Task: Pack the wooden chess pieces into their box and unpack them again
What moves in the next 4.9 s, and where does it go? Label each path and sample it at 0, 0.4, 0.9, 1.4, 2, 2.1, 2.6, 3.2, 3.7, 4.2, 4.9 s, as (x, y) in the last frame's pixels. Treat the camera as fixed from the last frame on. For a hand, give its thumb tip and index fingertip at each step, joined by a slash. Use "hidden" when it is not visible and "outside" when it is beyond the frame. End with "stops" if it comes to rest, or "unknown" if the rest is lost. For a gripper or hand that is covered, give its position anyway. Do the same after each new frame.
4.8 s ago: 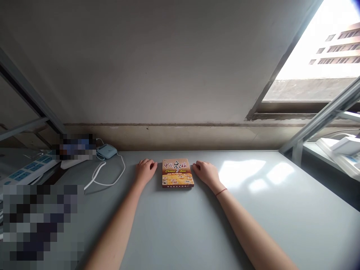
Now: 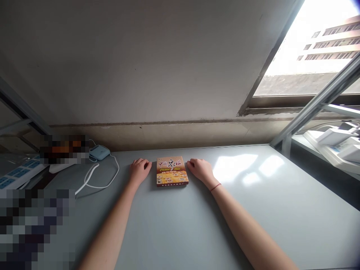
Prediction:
left hand: (149, 163)/(149, 167) (149, 163)/(149, 167) (149, 163)/(149, 167) (149, 163)/(149, 167) (149, 162)/(149, 167) (150, 162)/(150, 165) (168, 168)/(166, 167) (154, 158)/(152, 157) (136, 160)/(135, 163) (154, 170)/(157, 170) (157, 164)/(157, 163)
right hand: (189, 162)/(192, 169) (189, 162)/(192, 169) (189, 162)/(192, 169) (189, 162)/(192, 169) (189, 162)/(192, 170) (189, 161)/(192, 169) (183, 156)/(183, 168) (186, 161)/(183, 161) (184, 163)/(182, 168) (184, 165)/(181, 169) (183, 169)/(183, 173)

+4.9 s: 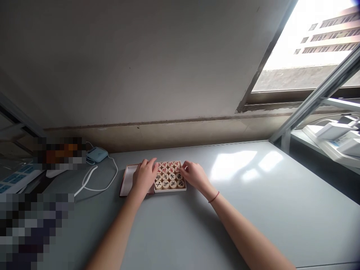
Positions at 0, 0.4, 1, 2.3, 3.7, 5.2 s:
round wooden chess piece: hidden hidden (171, 166) (183, 158) (186, 154) (186, 154)
round wooden chess piece: hidden hidden (166, 165) hidden (189, 153) hidden
left hand: (156, 165)/(156, 163) (159, 164)/(158, 168) (172, 164)/(169, 165) (157, 166)/(158, 168) (158, 162)/(162, 163) (165, 164)/(165, 165)
right hand: (183, 169)/(183, 173) (183, 169)/(182, 172) (172, 170)/(168, 163) (184, 162)/(181, 160) (190, 157)/(187, 155) (176, 163)/(173, 157)

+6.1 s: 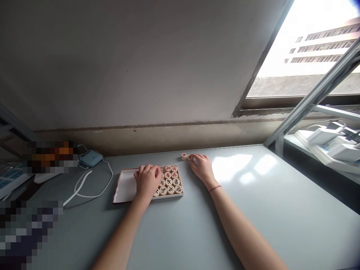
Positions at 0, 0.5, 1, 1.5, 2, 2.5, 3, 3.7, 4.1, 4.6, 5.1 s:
round wooden chess piece: hidden hidden (167, 165) (187, 153) stops
round wooden chess piece: hidden hidden hidden hidden hidden hidden (172, 168) (197, 159) stops
round wooden chess piece: hidden hidden hidden hidden hidden hidden (165, 167) (158, 164) (166, 170) (202, 156) (196, 155)
left hand: (158, 170)/(160, 171) (160, 170)/(161, 174) (163, 166)/(166, 164) (160, 166)/(162, 164) (156, 167)/(159, 163) (163, 169)/(164, 174) (168, 166)/(168, 169) (161, 167)/(157, 163) (167, 173)/(166, 166) (168, 175)/(169, 166) (164, 174)/(167, 166)
right hand: (194, 160)/(190, 157) (175, 164)/(174, 163) (170, 170)/(167, 164) (187, 158)/(184, 154) (191, 159)/(189, 157) (178, 167)/(177, 166) (176, 169)/(175, 165) (198, 161)/(196, 160) (185, 163)/(183, 158) (197, 155)/(198, 157) (197, 159)/(195, 156)

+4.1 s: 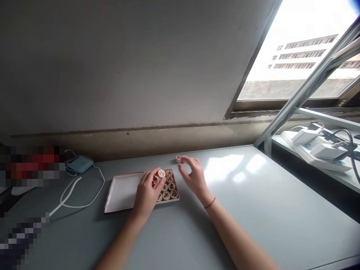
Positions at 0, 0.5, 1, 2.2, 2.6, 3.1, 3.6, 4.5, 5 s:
round wooden chess piece: (161, 174) (197, 159) (191, 157) stops
round wooden chess piece: hidden hidden hidden (169, 173) (170, 173) (169, 169) (198, 158) (195, 159) (194, 160)
round wooden chess piece: hidden hidden hidden hidden hidden (163, 171) (154, 171) (161, 173) (162, 175)
left hand: (163, 177)/(161, 170) (163, 179)/(164, 170) (159, 178)/(163, 170) (158, 174)/(159, 177) (169, 171)/(168, 177) (167, 169)/(168, 168) (156, 172)/(156, 171) (161, 175)/(162, 173) (162, 175)/(161, 172)
right hand: (180, 166)/(179, 161) (192, 158)/(193, 159) (192, 161)/(191, 158) (182, 164)/(181, 164) (174, 167)/(174, 171) (170, 175)/(167, 167) (198, 161)/(198, 157) (196, 162)/(195, 161) (166, 178)/(161, 174)

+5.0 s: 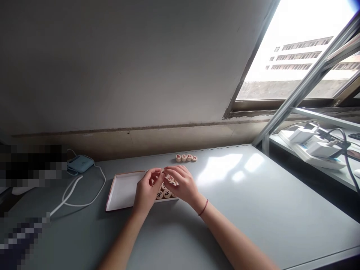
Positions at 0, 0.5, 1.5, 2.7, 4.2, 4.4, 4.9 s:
round wooden chess piece: (163, 173) (195, 156) stops
round wooden chess piece: hidden hidden hidden (152, 170) (180, 163) stops
left hand: (163, 173)/(162, 170) (156, 171)/(157, 169) (150, 177)/(151, 181) (155, 169)/(152, 167) (157, 176)/(161, 171) (154, 175)/(157, 169) (157, 180)/(157, 184)
right hand: (167, 176)/(162, 172) (196, 159)/(194, 158) (171, 170)/(171, 178) (181, 165)/(178, 165) (182, 166)/(180, 163) (181, 165)/(180, 161) (168, 173)/(168, 176)

